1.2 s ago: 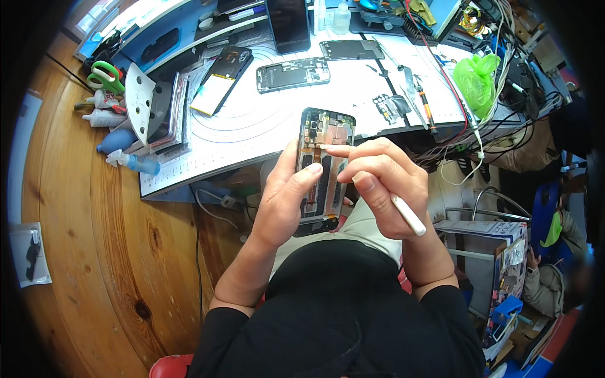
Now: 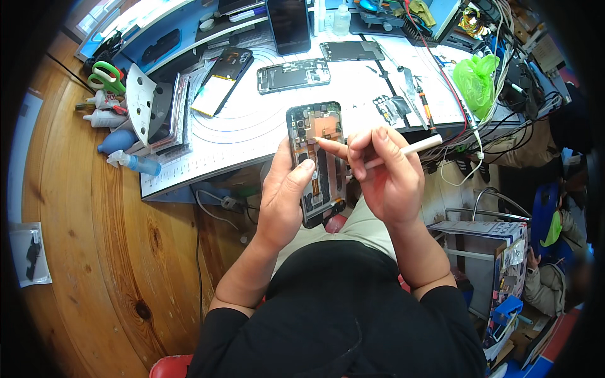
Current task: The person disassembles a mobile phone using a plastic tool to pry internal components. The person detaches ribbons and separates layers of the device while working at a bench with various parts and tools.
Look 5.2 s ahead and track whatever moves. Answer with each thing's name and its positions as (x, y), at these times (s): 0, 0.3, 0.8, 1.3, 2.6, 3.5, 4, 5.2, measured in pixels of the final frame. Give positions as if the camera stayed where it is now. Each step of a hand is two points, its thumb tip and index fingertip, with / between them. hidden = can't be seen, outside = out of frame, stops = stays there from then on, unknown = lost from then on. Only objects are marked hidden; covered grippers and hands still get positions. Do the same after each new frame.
phone chassis with exposed circuit board: (319, 164) (319, 169) (317, 173) (292, 153) (316, 157) (312, 151) (309, 151) (329, 134)
white plastic pry tool: (405, 151) (400, 144) (347, 181) (344, 240) (348, 212) (351, 225) (347, 214) (386, 210)
left hand: (305, 163)/(314, 128) (305, 155)/(313, 132) (309, 158)/(314, 131) (259, 123)/(304, 117) (285, 126)/(324, 118) (279, 118)/(317, 115) (271, 125)/(316, 113) (303, 144)/(282, 96)
right hand: (384, 131)/(353, 146) (384, 125)/(355, 138) (323, 172)/(317, 149) (312, 208)/(320, 199) (318, 196)/(318, 178) (315, 219)/(322, 189) (313, 222)/(314, 181) (350, 179)/(371, 148)

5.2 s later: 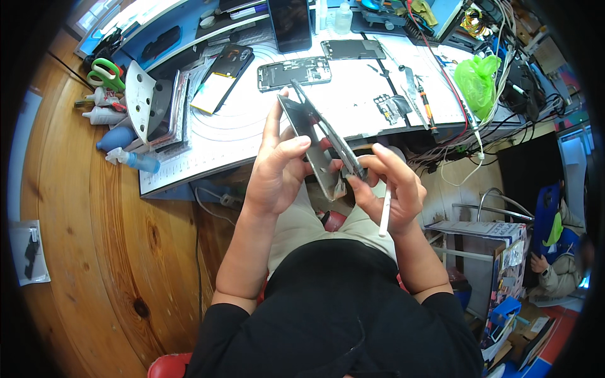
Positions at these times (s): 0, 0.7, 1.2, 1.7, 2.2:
phone chassis with exposed circuit board: (329, 132) (335, 129) (375, 99) (305, 119) (312, 129)
silver-backed display panel with orange ribbon cable: (310, 146) (294, 136) (258, 148) (265, 161) (268, 153)
white plastic pry tool: (386, 209) (402, 200) (447, 161) hidden hidden
left hand: (303, 142)/(282, 94) (290, 128)/(259, 98) (225, 132)/(261, 113) (237, 155)/(276, 130) (238, 146)/(273, 119)
right hand: (350, 178)/(371, 147) (378, 155)/(387, 144) (420, 128)/(420, 122) (336, 119)/(340, 114) (333, 130)/(339, 122)

